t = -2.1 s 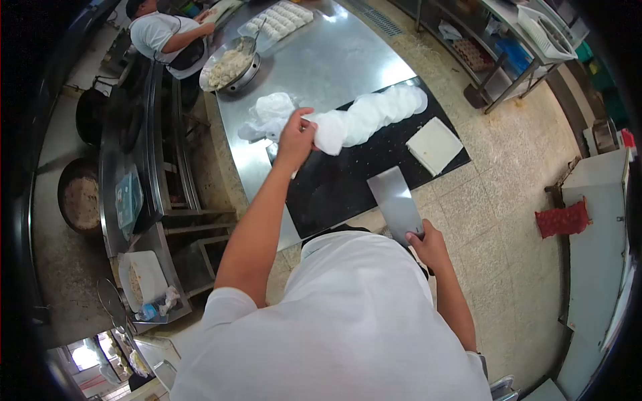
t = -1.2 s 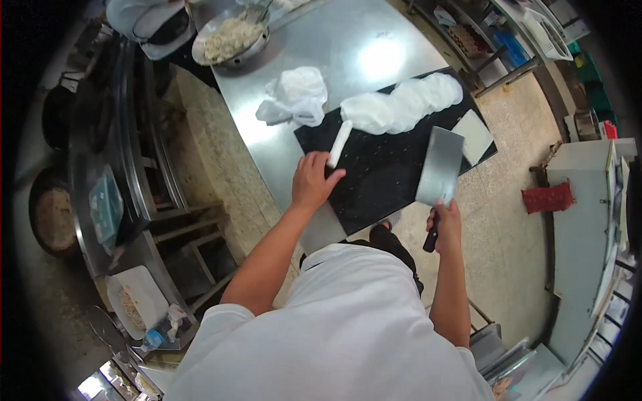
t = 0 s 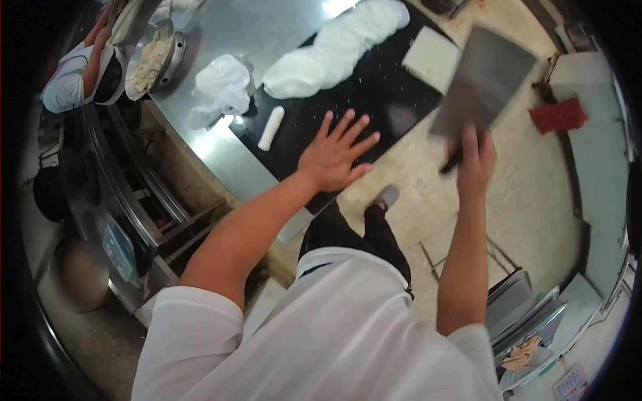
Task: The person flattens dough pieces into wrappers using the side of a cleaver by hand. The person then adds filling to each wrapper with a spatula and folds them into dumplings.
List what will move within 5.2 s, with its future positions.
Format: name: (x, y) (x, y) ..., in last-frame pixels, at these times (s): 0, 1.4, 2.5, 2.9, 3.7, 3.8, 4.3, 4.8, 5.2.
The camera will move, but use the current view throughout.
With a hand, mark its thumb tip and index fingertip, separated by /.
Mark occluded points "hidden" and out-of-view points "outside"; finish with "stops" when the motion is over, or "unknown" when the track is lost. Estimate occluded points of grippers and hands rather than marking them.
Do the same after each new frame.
steel cleaver with black handle: (480, 92) (350, 169) (356, 177) (366, 150) (359, 203) (367, 199) (383, 148) (329, 200) (340, 182)
round white dough wrapper: hidden (324, 168) (324, 168) (324, 168) (324, 168) (324, 168) (324, 168) (321, 173) (332, 153)
left hand: (369, 164)/(378, 133) (364, 164)/(384, 137) (374, 161)/(393, 134) (384, 144)/(400, 116) (374, 198)/(391, 172) (383, 200)/(402, 174) (371, 100)/(367, 66) (321, 188)/(322, 170) (327, 167)/(331, 152)
right hand: (466, 125)/(459, 127) (356, 191)/(375, 171) (358, 198)/(383, 178) (366, 176)/(391, 158) (358, 221)/(375, 201) (364, 216)/(386, 200) (366, 184)/(390, 179) (337, 223)/(354, 206) (357, 200)/(368, 182)

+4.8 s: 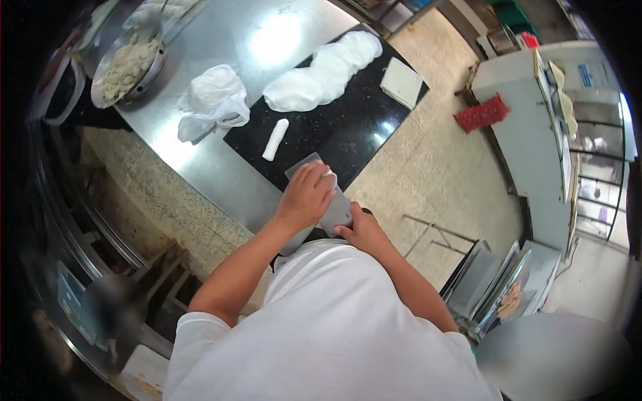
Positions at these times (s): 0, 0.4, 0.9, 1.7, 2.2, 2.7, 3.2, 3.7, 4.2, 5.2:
steel cleaver with black handle: (329, 206) (344, 185) (387, 138) (405, 149) (401, 95) (398, 91) (412, 98) (295, 168) (328, 184) (354, 200)
round white dough wrapper: (329, 178) (348, 156) (399, 126) (393, 177) (370, 118) (278, 99) (285, 95) stops
left hand: (332, 191)/(334, 173) (347, 167)/(353, 154) (402, 129)/(408, 110) (391, 185)/(394, 173) (374, 106)/(368, 96) (261, 93)/(251, 82) (283, 158)/(263, 151) (266, 160)/(256, 154) (284, 178)/(271, 185) (361, 190)/(367, 163)
right hand: (341, 225)/(353, 207) (363, 197)/(366, 183) (405, 156)/(403, 146) (415, 172)/(417, 170) (409, 111)/(408, 117) (407, 104)/(406, 111) (414, 111)/(411, 117) (334, 188)/(333, 181) (359, 202)/(359, 195) (360, 208)/(359, 199)

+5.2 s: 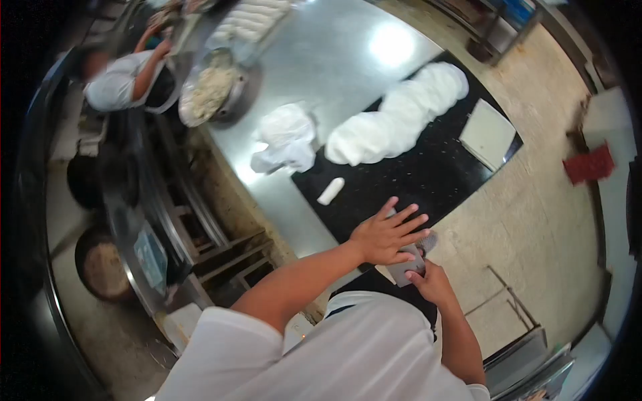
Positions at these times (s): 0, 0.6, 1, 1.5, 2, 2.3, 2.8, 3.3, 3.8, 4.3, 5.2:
steel cleaver with black handle: (403, 263) (400, 263) (398, 268) (400, 261) (408, 258) (422, 226) (424, 241) (425, 252) (419, 252) (416, 253) (411, 216)
round white dough wrapper: hidden hidden hidden hidden hidden (393, 226) (393, 226) (393, 226) (393, 226) (393, 226) (371, 190)
left hand: (411, 256)/(426, 230) (423, 249)/(437, 221) (403, 273)/(426, 252) (414, 259)/(435, 236) (422, 247)/(440, 224) (439, 220)/(456, 196) (438, 235)/(455, 211) (442, 250)/(459, 227) (428, 258)/(449, 237) (439, 216)/(419, 197) (353, 171)/(349, 158)
right hand: (408, 271)/(414, 260) (405, 268)/(415, 254) (398, 278)/(416, 258) (399, 278)/(417, 257) (407, 272)/(427, 253) (422, 245)/(445, 224) (426, 258)/(448, 235) (426, 268)/(447, 250) (414, 267)/(433, 255) (407, 276)/(430, 265) (441, 238)/(447, 222)

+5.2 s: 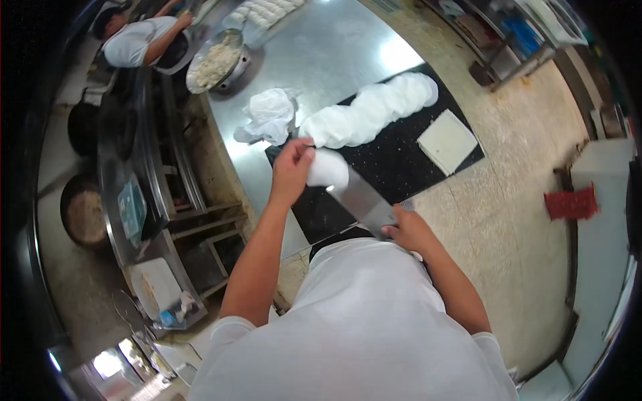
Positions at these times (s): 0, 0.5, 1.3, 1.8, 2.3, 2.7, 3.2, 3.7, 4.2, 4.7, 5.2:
steel cleaver with black handle: (361, 200) (473, 161) (300, 190) (380, 231) (424, 180) (345, 232) (349, 234) (354, 237) (351, 242) (351, 246) (348, 249)
white dough log: (301, 186) (295, 166) (296, 168) (348, 148) stops
round white dough wrapper: (326, 169) (315, 135) stops
left hand: (312, 149)/(311, 139) (297, 169)/(283, 160) (284, 171)/(280, 165) (341, 224)/(345, 205) (367, 212)/(376, 183) (365, 231)/(384, 208) (355, 238)/(379, 223) (363, 240)/(385, 225) (362, 244)/(384, 229) (358, 248)/(382, 234) (360, 251)/(381, 234)
right hand: (386, 226)/(395, 213) (457, 180)/(453, 182) (318, 221)/(322, 217) (382, 267)/(387, 268) (421, 201)/(420, 208) (355, 239)/(365, 237) (349, 247)/(373, 236) (351, 253)/(378, 242) (345, 259)/(372, 248) (344, 265)/(366, 252) (345, 263)/(366, 253)

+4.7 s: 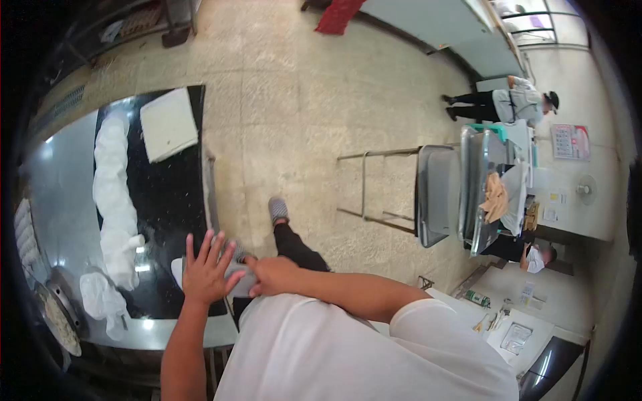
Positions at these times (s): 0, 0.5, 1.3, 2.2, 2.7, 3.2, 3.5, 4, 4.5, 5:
steel cleaver with black handle: (235, 278) (238, 279) (207, 242) (219, 305) (202, 212) (200, 137) (188, 129) (185, 185) (165, 306) (229, 261)
white dough log: (135, 241) (135, 241) (135, 241) (135, 241) (135, 241) (135, 241) (135, 241) (136, 279) (149, 301) (147, 302)
round white dough wrapper: (180, 271) (180, 271) (180, 271) (206, 306) (164, 229) (91, 279) (123, 279) stops
left hand: (239, 271)/(231, 241) (242, 270)/(232, 241) (211, 232)/(199, 200) (187, 312)/(176, 305) (138, 233)/(126, 220) (65, 295)/(60, 291) (120, 283)/(102, 297) (139, 280)/(130, 284) (155, 310)/(146, 309) (201, 289)/(187, 283)
right hand: (255, 290)/(250, 260) (254, 288)/(251, 260) (225, 255)/(227, 222) (230, 311)/(229, 292) (230, 225)/(232, 206) (233, 148)/(232, 136) (218, 153)/(219, 144) (207, 201)/(210, 201) (196, 303)/(194, 297) (266, 272)/(266, 262)

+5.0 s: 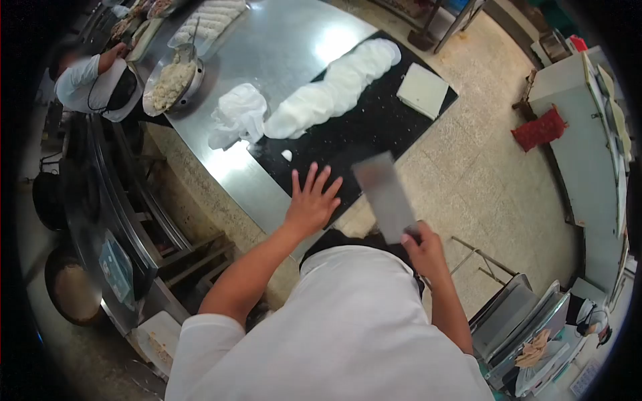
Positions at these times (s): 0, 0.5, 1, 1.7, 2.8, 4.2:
steel cleaver with black handle: (387, 200) (423, 106) (357, 196) (358, 189) (362, 211) (384, 173)
left hand: (338, 195)/(335, 180) (373, 176)/(375, 148) (373, 181)/(383, 155) (373, 184)/(391, 160) (373, 205)/(388, 182) (394, 171)/(410, 146)
right hand: (404, 232)/(408, 227) (427, 127)/(426, 134) (368, 194)/(378, 197) (364, 209)/(382, 187) (365, 230)/(383, 207) (381, 188)/(402, 173)

